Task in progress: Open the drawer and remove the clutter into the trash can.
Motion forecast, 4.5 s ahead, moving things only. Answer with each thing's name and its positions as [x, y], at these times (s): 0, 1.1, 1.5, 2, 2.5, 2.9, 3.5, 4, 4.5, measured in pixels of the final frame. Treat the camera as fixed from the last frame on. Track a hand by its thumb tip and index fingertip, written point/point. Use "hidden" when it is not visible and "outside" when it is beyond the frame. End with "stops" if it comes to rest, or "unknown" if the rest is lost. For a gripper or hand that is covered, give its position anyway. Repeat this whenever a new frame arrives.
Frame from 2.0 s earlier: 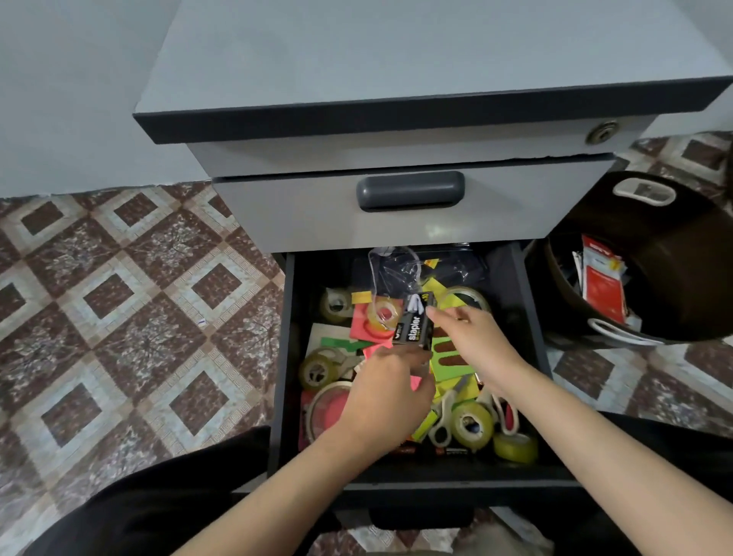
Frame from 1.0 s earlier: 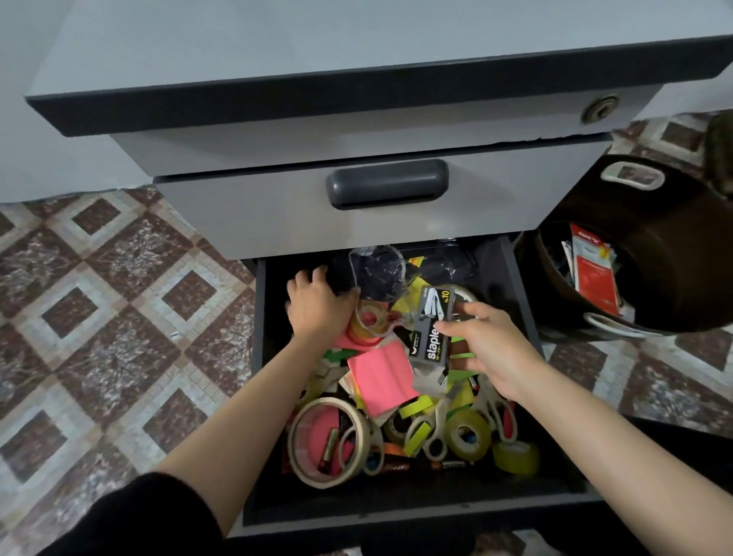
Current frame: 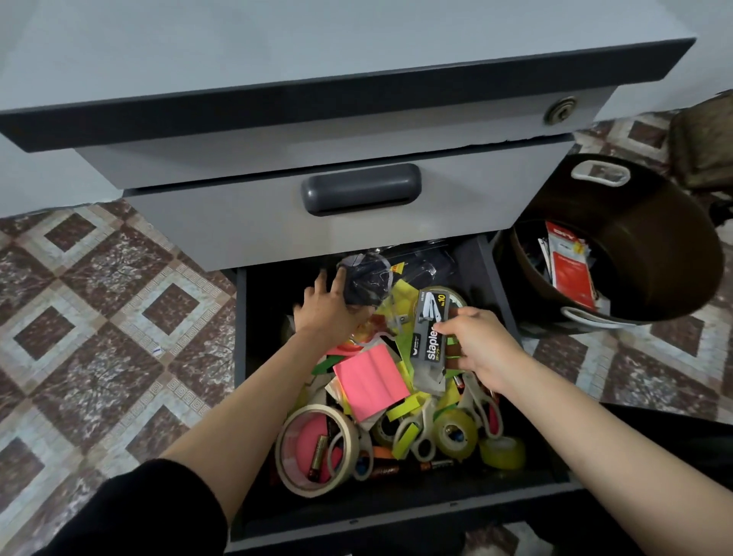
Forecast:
black stapler box: [429, 332] [408, 286] [407, 297] [415, 326] [426, 395] [434, 406] stops
clear plastic packaging with yellow label: [369, 279] [374, 282] [370, 314] [367, 389] [366, 445] [382, 442] stops
left hand: [372, 304]/[340, 260] [362, 282]/[325, 276] [372, 288]/[338, 276] [384, 324]/[349, 310] [360, 385]/[328, 354] [347, 358]/[324, 326] [384, 298]/[352, 263] [369, 295]/[341, 282] [363, 301]/[339, 271]
right hand: [430, 329]/[441, 311] [410, 283]/[412, 284] [403, 283]/[404, 283] [417, 319]/[413, 318] [420, 391]/[426, 389] [431, 353]/[444, 334] [415, 307]/[420, 291] [415, 308]/[419, 298] [418, 308]/[421, 298]

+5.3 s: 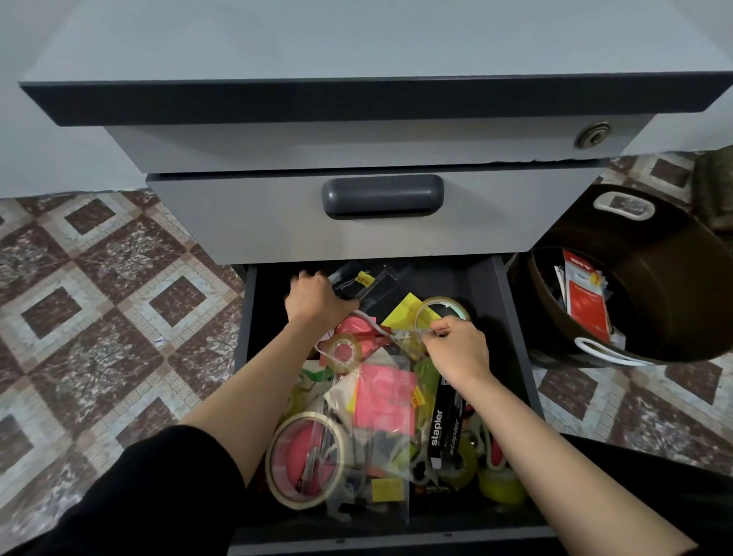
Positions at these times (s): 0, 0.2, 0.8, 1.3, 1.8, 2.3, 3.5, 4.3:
black stapler box: [443, 426] [443, 426] [443, 426] [443, 426] [443, 426] hidden [431, 429] [410, 363]
clear plastic packaging with yellow label: [378, 453] [378, 453] [378, 453] [378, 453] [378, 453] [401, 463] [359, 380] [372, 387]
clear blister pack with price sticker: [372, 284] [352, 280] [296, 308] [364, 369] [413, 390] [391, 416] [352, 337] [366, 345]
left hand: [357, 297]/[323, 282] [346, 293]/[313, 285] [311, 314]/[275, 300] [345, 390]/[338, 390] [343, 377]/[333, 401] [370, 384]/[366, 388] [358, 358]/[329, 346] [378, 373]/[353, 352]
right hand: [426, 328]/[429, 320] [423, 331]/[428, 324] [425, 368]/[429, 353] [420, 370]/[425, 358] [435, 374]/[423, 366] [395, 403]/[409, 408] [424, 366]/[454, 387] [386, 347]/[422, 328]

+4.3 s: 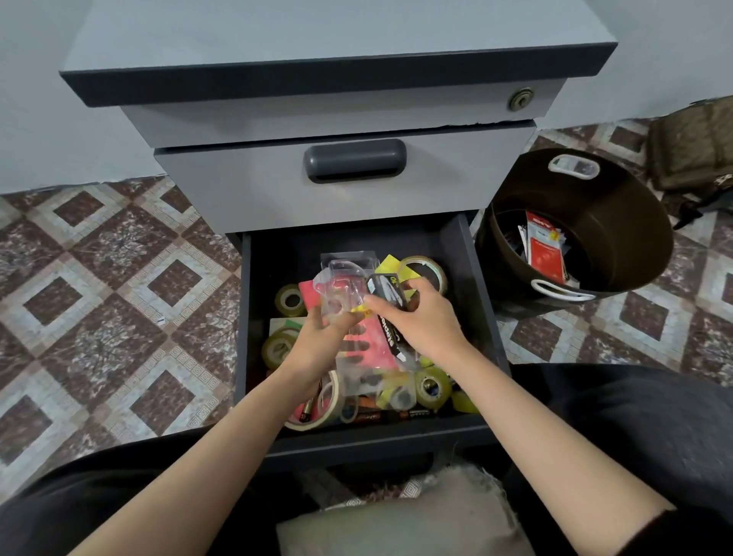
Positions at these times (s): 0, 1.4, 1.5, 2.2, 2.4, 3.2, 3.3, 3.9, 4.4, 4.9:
black stapler box: [392, 312] [562, 219] [571, 218] [580, 258] stops
clear plastic packaging with yellow label: [361, 335] [541, 254] [548, 248] [555, 250] stops
clear blister pack with price sticker: [353, 300] [512, 219] [523, 214] [550, 239] stops
clear scissors blister pack with white rim: [341, 283] [341, 283] [341, 283] [341, 283] [341, 283] [341, 283] [341, 283] [352, 296] [357, 320] [371, 321]
left hand: [363, 314]/[342, 302] [557, 223]/[566, 222] [575, 219]/[574, 214] [594, 189]/[547, 161] [563, 201]/[519, 175] [314, 316]/[316, 311] [315, 308]/[313, 301] [333, 311]/[350, 279] [354, 311]/[343, 306] [362, 313]/[344, 303]
right hand: [368, 289]/[399, 277] [610, 202]/[608, 192] [632, 192]/[626, 186] [657, 195]/[674, 193] [644, 206]/[651, 199] [420, 300]/[419, 309] [420, 311]/[425, 320] [409, 338]/[425, 332] [407, 340]/[409, 340] [404, 339]/[416, 332]

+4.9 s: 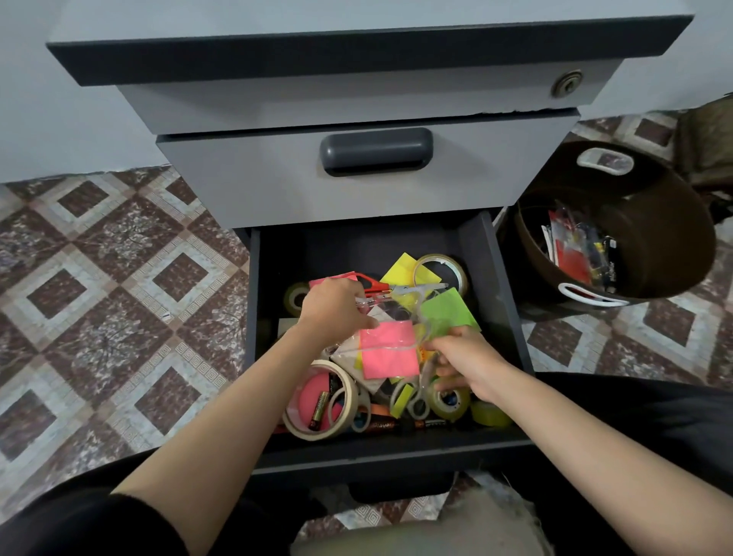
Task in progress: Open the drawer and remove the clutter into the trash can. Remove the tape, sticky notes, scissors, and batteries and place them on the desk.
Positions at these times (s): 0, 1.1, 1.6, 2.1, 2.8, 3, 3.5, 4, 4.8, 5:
clear scissors blister pack with white rim: [387, 324] [402, 314] [395, 300] [541, 253] [602, 244] [590, 217] [566, 242] stops
left hand: [377, 316]/[359, 305] [391, 294]/[400, 298] [408, 304]/[398, 293] [603, 294]/[513, 232] [665, 244]/[642, 256] [650, 206]/[589, 175] [567, 233]/[525, 201] [363, 324]/[358, 307] [316, 354]/[312, 353] [329, 355]/[316, 348]
right hand: [423, 345]/[433, 336] [436, 330]/[430, 317] [406, 299]/[419, 285] [623, 252]/[627, 224] [674, 235]/[669, 251] [688, 199]/[673, 212] [677, 227]/[658, 228] [456, 295]/[445, 293] [429, 299]/[424, 296] [417, 300]/[422, 283]

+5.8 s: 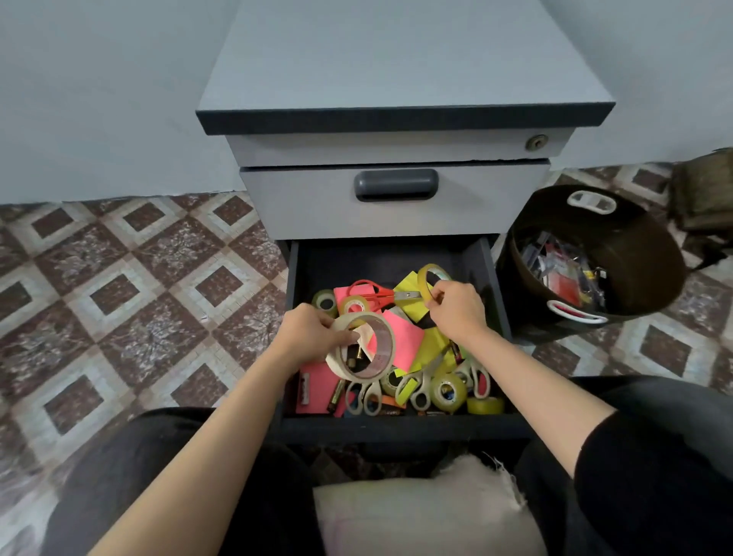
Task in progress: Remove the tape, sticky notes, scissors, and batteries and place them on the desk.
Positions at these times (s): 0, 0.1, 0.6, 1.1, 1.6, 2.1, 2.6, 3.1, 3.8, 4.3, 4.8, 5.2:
wide cream masking tape roll: [360, 346] [359, 345] [348, 346] [346, 249] [332, 65] [325, 34] [325, 30] [329, 25] [323, 23] [327, 17] stops
large thin yellow tape roll: [436, 285] [437, 283] [459, 281] [457, 219] [493, 46] [468, 42] [429, 24] outside outside outside stops
left hand: [360, 334]/[335, 343] [355, 332]/[332, 343] [333, 330]/[329, 339] [313, 229]/[313, 249] [299, 56]/[297, 97] [303, 31]/[291, 64] [345, 68]/outside [347, 52]/outside [347, 44]/outside [350, 41]/outside [317, 42]/outside [313, 43]/outside
right hand: [430, 298]/[433, 305] [434, 298]/[436, 306] [468, 303]/[468, 306] [468, 246]/[461, 233] [506, 69]/[491, 55] [477, 60]/[468, 48] [438, 46]/[430, 35] outside [333, 21]/[331, 7] [331, 28]/[334, 7] [331, 37]/outside [330, 38]/outside

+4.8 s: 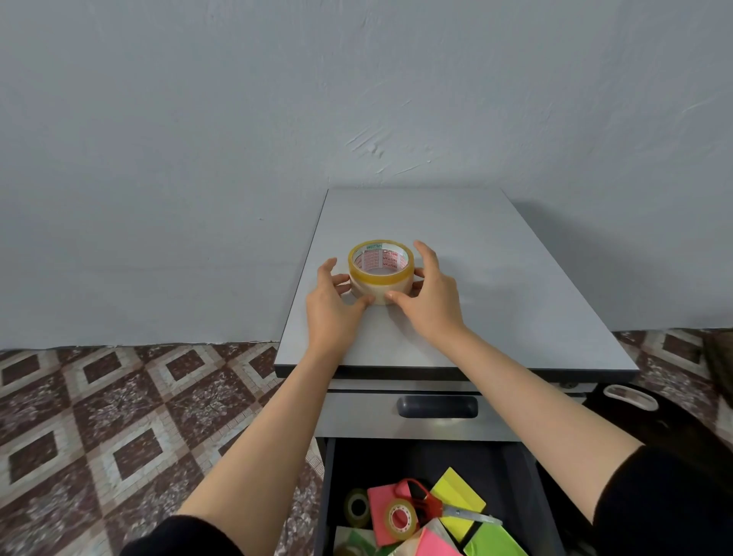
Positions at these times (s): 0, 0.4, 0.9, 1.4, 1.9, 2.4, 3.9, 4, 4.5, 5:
small yellowish tape roll: outside outside outside outside outside outside [368, 550] [364, 542] [356, 444] [377, 319]
small yellowish tape roll: outside outside outside outside outside outside outside outside [495, 482] [533, 432]
left hand: [373, 295]/[336, 257] [370, 294]/[350, 259] [372, 291]/[341, 259] [364, 296]/[339, 256] [378, 350]/[366, 313] outside/[367, 542] outside/[375, 516] outside/[367, 501] [374, 477]/[360, 413] [391, 329]/[364, 285]
right hand: [385, 294]/[413, 242] [383, 291]/[403, 257] [388, 286]/[417, 257] [396, 281]/[419, 257] [414, 355]/[417, 325] outside/[454, 551] outside outside [512, 481]/[508, 463] [542, 431]/[543, 412]

